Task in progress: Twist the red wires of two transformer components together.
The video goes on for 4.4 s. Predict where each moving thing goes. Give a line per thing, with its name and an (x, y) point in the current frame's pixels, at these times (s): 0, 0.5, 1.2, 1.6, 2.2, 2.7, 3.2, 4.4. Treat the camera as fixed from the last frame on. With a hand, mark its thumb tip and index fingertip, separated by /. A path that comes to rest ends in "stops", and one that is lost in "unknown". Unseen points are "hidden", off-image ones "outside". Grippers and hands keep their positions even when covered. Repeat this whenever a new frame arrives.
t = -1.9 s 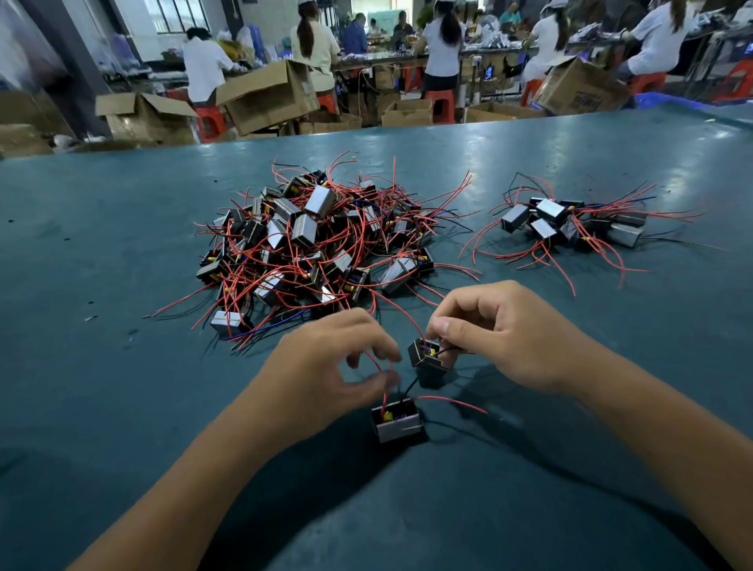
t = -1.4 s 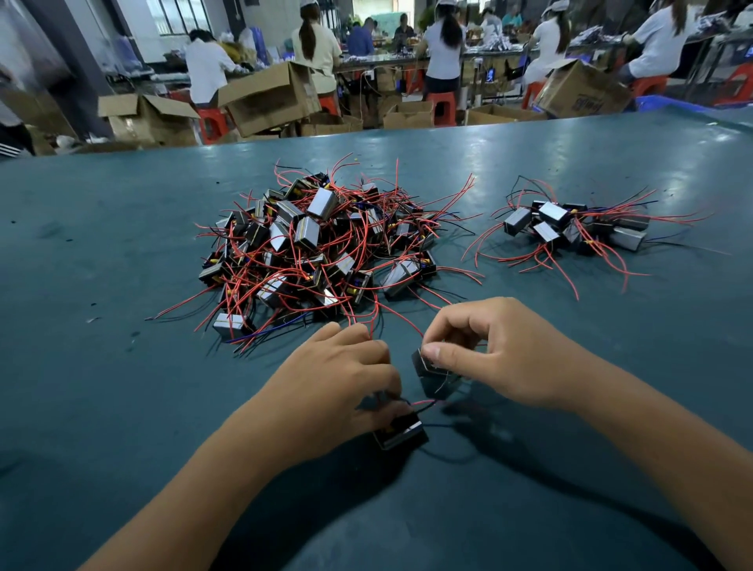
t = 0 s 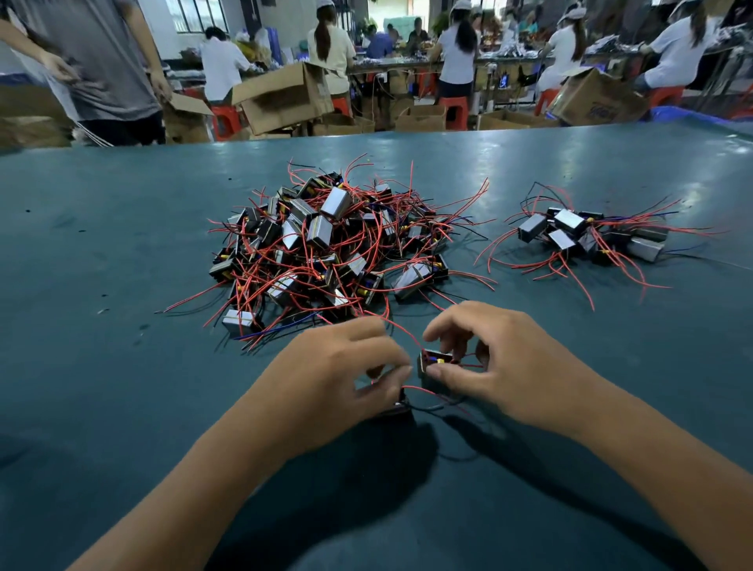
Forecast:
small transformer with red and black wires: (395, 404) (395, 398) (388, 395) (382, 410) (379, 414) (377, 417) (375, 419) (381, 423)
small transformer with red and black wires: (437, 366) (439, 375) (465, 377) (465, 386) (471, 384) stops
left hand: (402, 363)/(402, 371) (426, 412)/(431, 376) (404, 367)/(406, 375) (411, 355)/(413, 349) (413, 356)/(415, 354) (412, 357)/(412, 363) (410, 353)/(412, 359) (419, 360)/(418, 369)
right hand: (428, 370)/(429, 345) (430, 378)/(421, 351) (455, 345)/(457, 354) (438, 351)/(427, 328) (431, 353)/(433, 356) (432, 355)/(439, 357) (434, 349)/(440, 359) (430, 361)/(434, 369)

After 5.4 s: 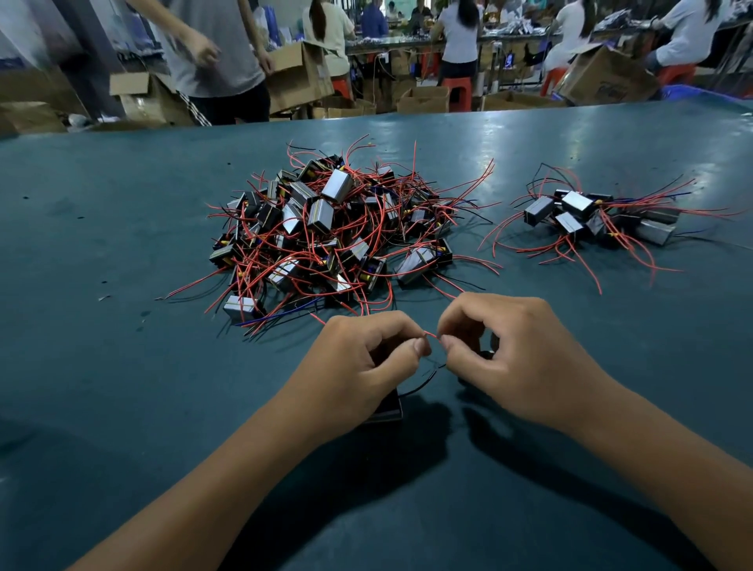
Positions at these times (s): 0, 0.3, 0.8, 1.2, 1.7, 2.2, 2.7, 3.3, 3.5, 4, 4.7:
small transformer with red and black wires: (482, 363) (473, 371) (476, 373) (474, 374) (472, 377) (470, 375) (467, 380) (468, 381) (466, 383) (468, 376) (462, 379)

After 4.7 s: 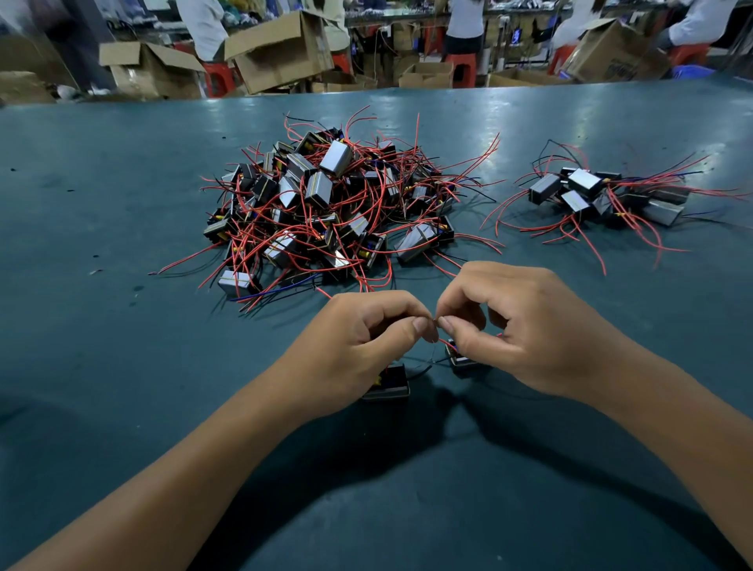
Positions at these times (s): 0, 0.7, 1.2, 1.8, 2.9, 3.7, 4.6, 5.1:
small transformer with red and black wires: (387, 383) (389, 387) (392, 386) (383, 374) (390, 374) (391, 372) (400, 368) (400, 368)
small transformer with red and black wires: (464, 356) (464, 358) (469, 351) (473, 352) (472, 371) (482, 367) (467, 368) (466, 366)
left hand: (423, 315)/(435, 337) (432, 331)/(435, 358) (422, 337)/(424, 363) (403, 305)/(420, 330) (413, 306)/(413, 313) (406, 301)/(403, 296) (419, 305)/(413, 310) (414, 302)/(411, 309)
right hand: (443, 319)/(443, 326) (449, 338)/(452, 341) (458, 341)/(462, 343) (463, 297)/(467, 307) (422, 335)/(416, 337) (436, 315)/(440, 325) (427, 298)/(428, 305) (425, 292)/(423, 301)

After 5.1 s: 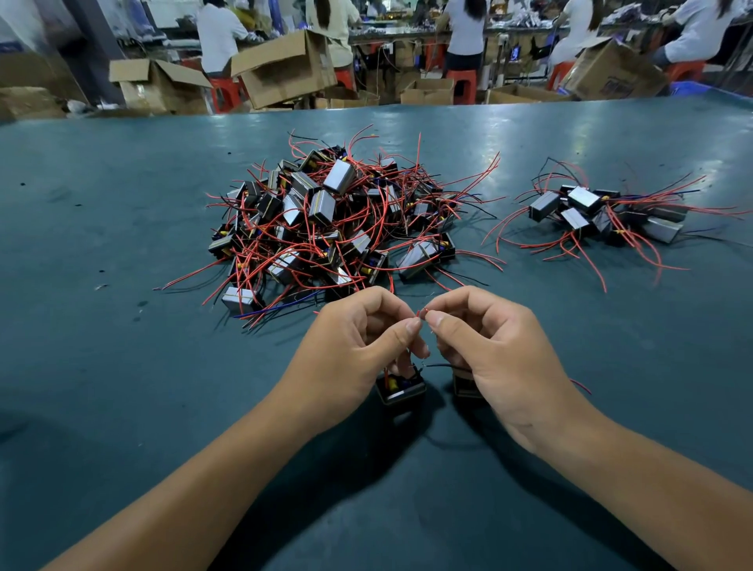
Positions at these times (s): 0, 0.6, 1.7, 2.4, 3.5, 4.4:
left hand: (415, 322)/(412, 328) (425, 329)/(416, 328) (417, 306)/(409, 320) (399, 328)/(414, 315) (421, 328)/(415, 334) (405, 323)/(405, 318)
right hand: (426, 312)/(424, 321) (425, 316)/(429, 325) (414, 323)/(416, 333) (418, 335)/(420, 337) (421, 328)/(428, 340) (416, 335)/(423, 346)

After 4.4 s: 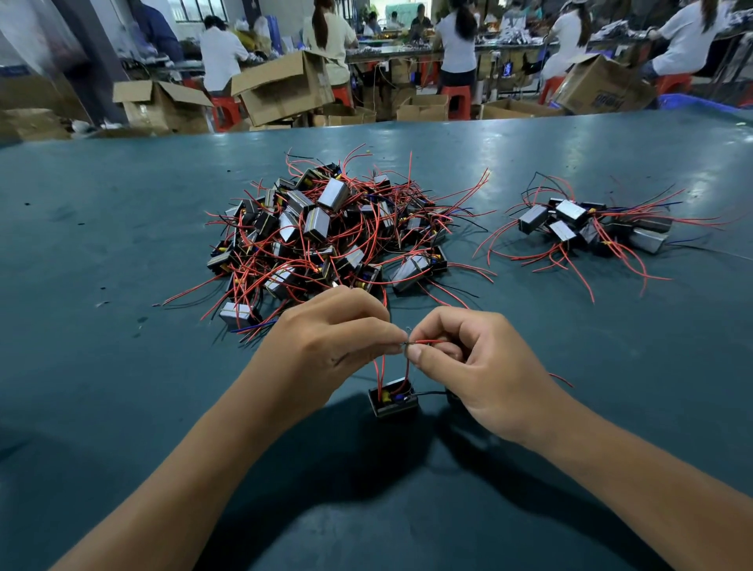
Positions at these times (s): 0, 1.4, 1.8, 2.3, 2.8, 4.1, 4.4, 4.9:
small transformer with red and black wires: (393, 398) (393, 397) (392, 399) (392, 399) (392, 399) (388, 391) (371, 382) (368, 377)
small transformer with red and black wires: (456, 398) hidden hidden hidden hidden (460, 386) (463, 380) (479, 382)
left hand: (395, 335)/(396, 330) (400, 343)/(410, 321) (395, 338)/(398, 334) (407, 338)/(399, 353) (403, 342)/(396, 365) (408, 340)/(403, 350) (400, 342)/(398, 351) (376, 332)/(385, 336)
right hand: (406, 346)/(413, 357) (411, 348)/(416, 358) (408, 354)/(413, 362) (413, 348)/(413, 354) (409, 350)/(412, 354) (425, 329)/(428, 339) (423, 331)/(430, 346) (441, 327)/(441, 324)

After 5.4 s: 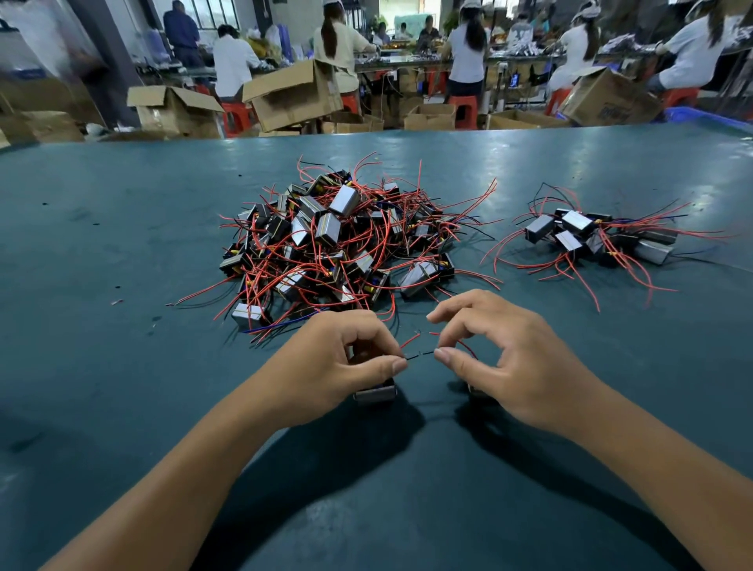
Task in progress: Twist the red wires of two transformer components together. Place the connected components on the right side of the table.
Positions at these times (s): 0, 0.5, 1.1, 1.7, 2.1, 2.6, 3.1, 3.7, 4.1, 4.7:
small transformer with red and black wires: (374, 390) (381, 393) (420, 391) (414, 345) (418, 344) (489, 285) (543, 246) (597, 207) stops
small transformer with red and black wires: (480, 387) (484, 379) (451, 378) (437, 340) (438, 331) (509, 277) (560, 240) (615, 200) stops
small transformer with red and black wires: (418, 278) (418, 278) (418, 278) (418, 278) (418, 278) (418, 278) (418, 278) (418, 278) (416, 276) (444, 200)
left hand: (404, 363)/(398, 365) (386, 402)/(386, 354) (430, 396)/(407, 368) (417, 350)/(419, 342) (425, 357)/(405, 339) (380, 309)/(378, 303) (383, 324)/(387, 320) (385, 325)/(387, 323) (385, 326)/(387, 328) (399, 337)/(398, 339)
right hand: (436, 351)/(444, 354) (469, 383)/(475, 358) (443, 365)/(457, 364) (441, 336)/(439, 333) (412, 377)/(422, 336) (482, 303)/(491, 289) (577, 217)/(604, 226) (535, 236)/(539, 247) (422, 282)/(418, 249) (446, 212)/(452, 199)

